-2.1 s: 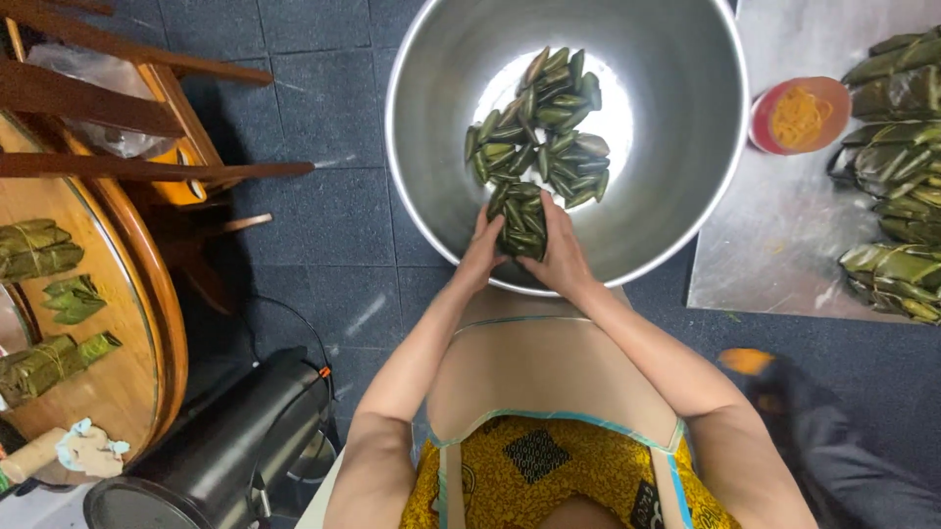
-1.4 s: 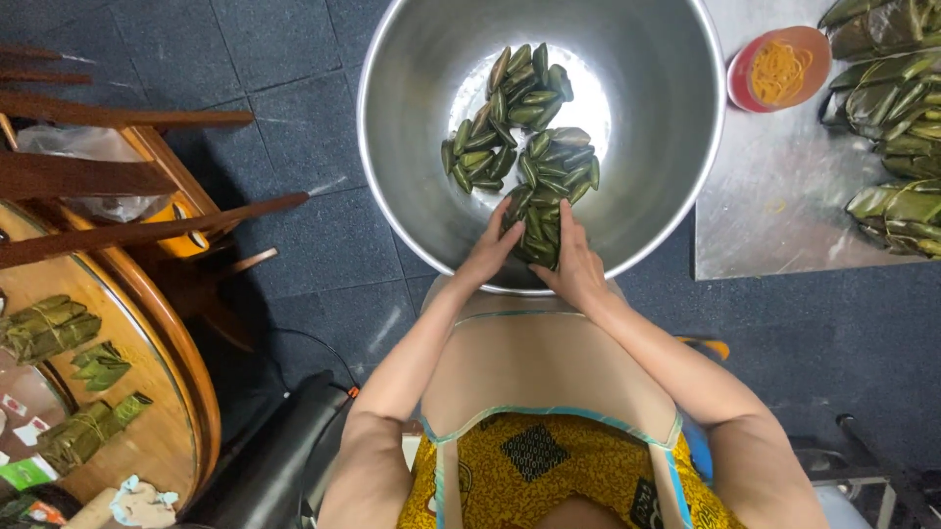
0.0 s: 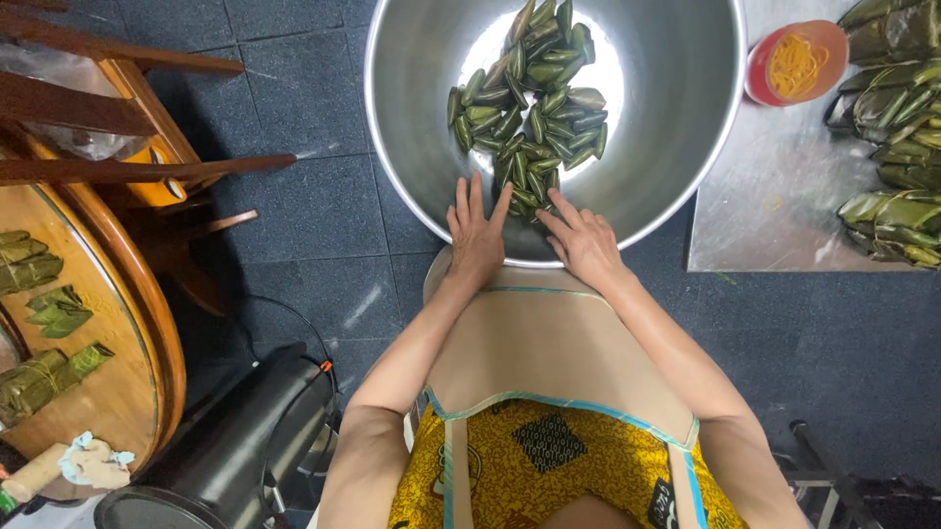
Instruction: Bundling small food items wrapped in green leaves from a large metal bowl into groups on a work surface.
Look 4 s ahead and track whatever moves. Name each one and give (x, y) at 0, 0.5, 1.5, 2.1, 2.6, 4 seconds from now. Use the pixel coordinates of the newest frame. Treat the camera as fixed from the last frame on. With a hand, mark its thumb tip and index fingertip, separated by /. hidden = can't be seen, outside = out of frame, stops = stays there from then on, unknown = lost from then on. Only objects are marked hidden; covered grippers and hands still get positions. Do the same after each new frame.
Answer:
tied bundle of green leaf parcels: (894, 226) (894, 226) (894, 226) (894, 221) (901, 280) (557, 197)
left hand: (488, 230)/(511, 185) (482, 230)/(500, 181) (671, 218)/(699, 184) (794, 269)/(834, 249) (911, 208)/(862, 205) (502, 159)/(545, 126)
right hand: (554, 236)/(538, 210) (542, 232)/(529, 200) (879, 251)/outside (867, 229)/outside (921, 305)/outside (604, 243)/(567, 252)

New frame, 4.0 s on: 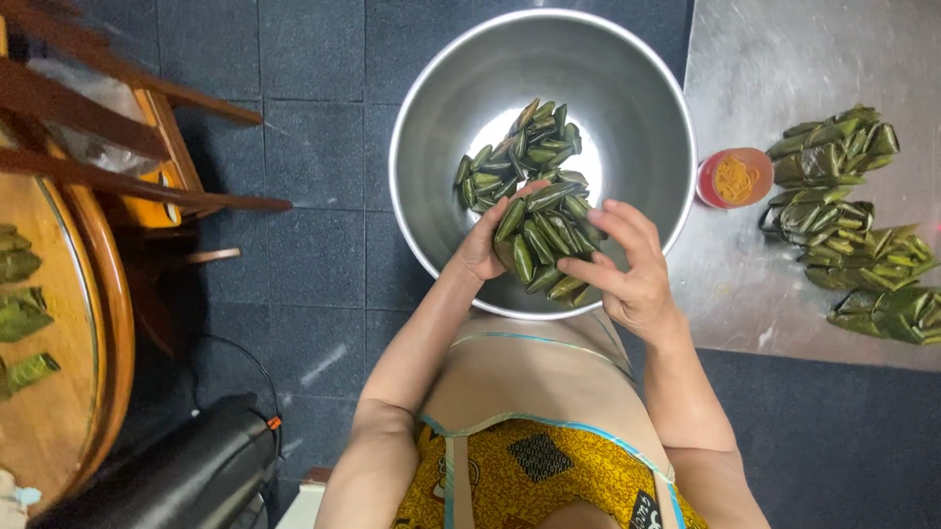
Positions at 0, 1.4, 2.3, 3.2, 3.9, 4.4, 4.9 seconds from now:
tied bundle of green leaf parcels: (547, 240) (524, 126) (487, 112) (481, 103) stops
tied bundle of green leaf parcels: (834, 147) (834, 147) (834, 147) (834, 147) (835, 126) (867, 93) (614, 149)
left hand: (506, 197)/(543, 178) (506, 85)/(526, 89) (463, 111)/(465, 133) (437, 158)/(419, 126) (476, 206)/(454, 181) (501, 201)/(493, 174) (579, 219)/(592, 190)
right hand: (594, 252)/(563, 260) (522, 139)/(551, 53) (468, 115)/(479, 74) (711, 110)/(799, 77) (806, 135)/(865, 97) (858, 117)/outside (604, 180)/(614, 125)

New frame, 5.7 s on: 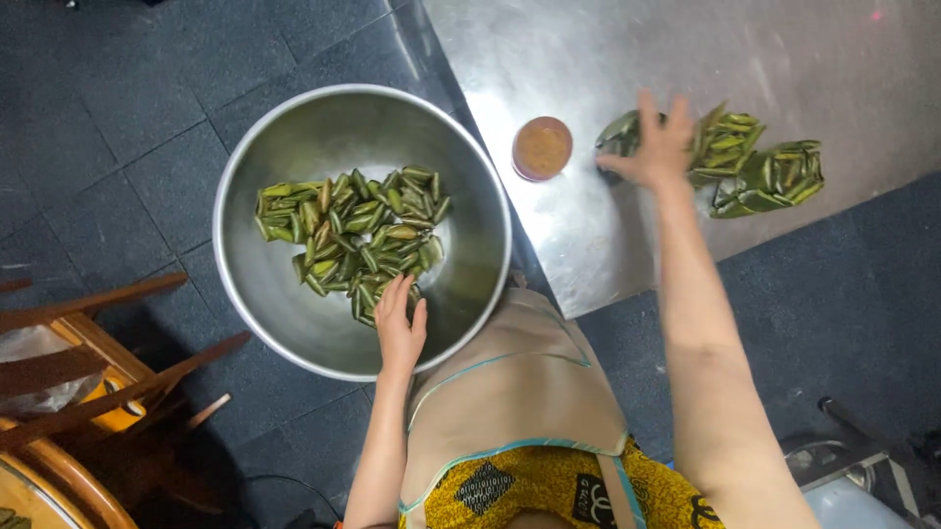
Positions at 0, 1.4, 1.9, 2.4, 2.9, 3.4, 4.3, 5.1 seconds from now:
tied bundle of green leaf parcels: (634, 144) (426, 263) (409, 314) (391, 357) (392, 364) (388, 360) (349, 358) (267, 152)
left hand: (422, 300)/(414, 277) (377, 280)/(418, 262) (324, 318)/(369, 291) (316, 326)/(355, 313) (325, 328)/(365, 318) (321, 327)/(359, 318) (294, 349)/(310, 330) (311, 219)/(299, 194)
right hand: (593, 161)/(646, 90) (497, 318)/(491, 256) (424, 375)/(416, 326) (393, 380)/(390, 361) (396, 427)/(389, 394) (396, 398)/(368, 381) (350, 418)/(301, 351) (268, 185)/(254, 130)

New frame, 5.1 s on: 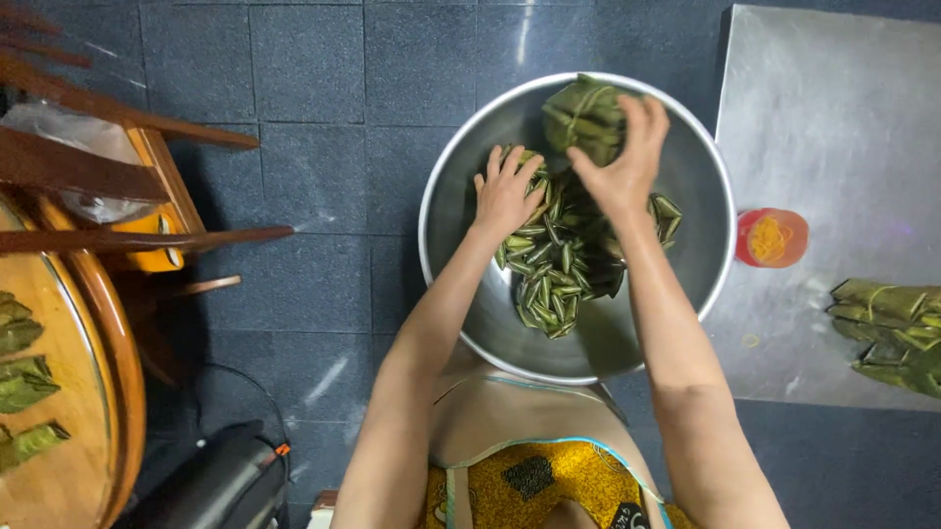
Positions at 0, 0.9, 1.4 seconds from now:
tied bundle of green leaf parcels: (585, 121) (557, 135) (557, 135)
left hand: (539, 190)/(541, 161) (483, 224)/(485, 211) (586, 288)/(589, 276)
right hand: (574, 153)/(619, 102) (601, 170)/(646, 124) (917, 295)/outside

